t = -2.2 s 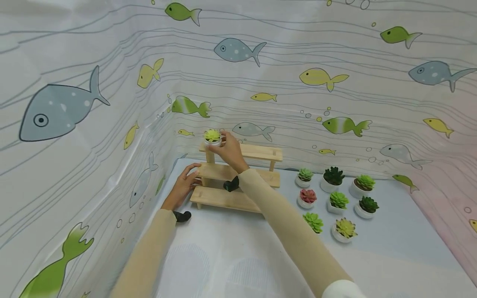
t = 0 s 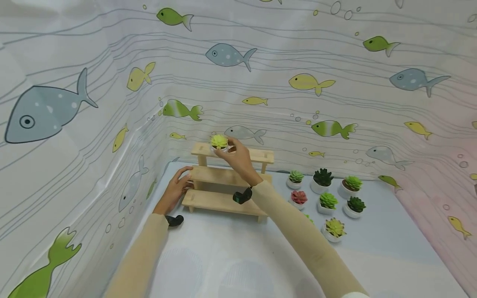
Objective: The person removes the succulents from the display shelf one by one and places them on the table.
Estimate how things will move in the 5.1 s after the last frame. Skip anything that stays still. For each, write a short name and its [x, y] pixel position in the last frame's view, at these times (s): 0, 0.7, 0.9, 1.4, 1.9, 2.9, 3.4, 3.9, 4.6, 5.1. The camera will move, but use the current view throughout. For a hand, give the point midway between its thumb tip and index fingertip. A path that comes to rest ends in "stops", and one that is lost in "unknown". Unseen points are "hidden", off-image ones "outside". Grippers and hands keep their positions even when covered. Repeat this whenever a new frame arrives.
yellow-green succulent in white pot: [220, 144] [235, 153] [239, 156] [248, 163] [264, 169] [296, 187] [311, 197] [327, 205] [345, 213] [358, 216]
right hand: [215, 144] [230, 154] [234, 156] [245, 163] [260, 170] [294, 187] [309, 196] [325, 205] [344, 212] [357, 217]

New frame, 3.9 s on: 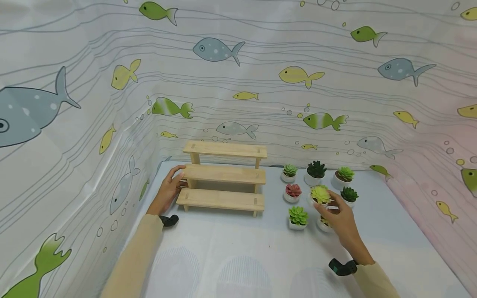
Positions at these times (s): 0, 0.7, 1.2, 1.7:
yellow-green succulent in white pot: [320, 198] [338, 204] [350, 207] [358, 211]
right hand: [319, 197] [337, 203] [350, 207] [358, 212]

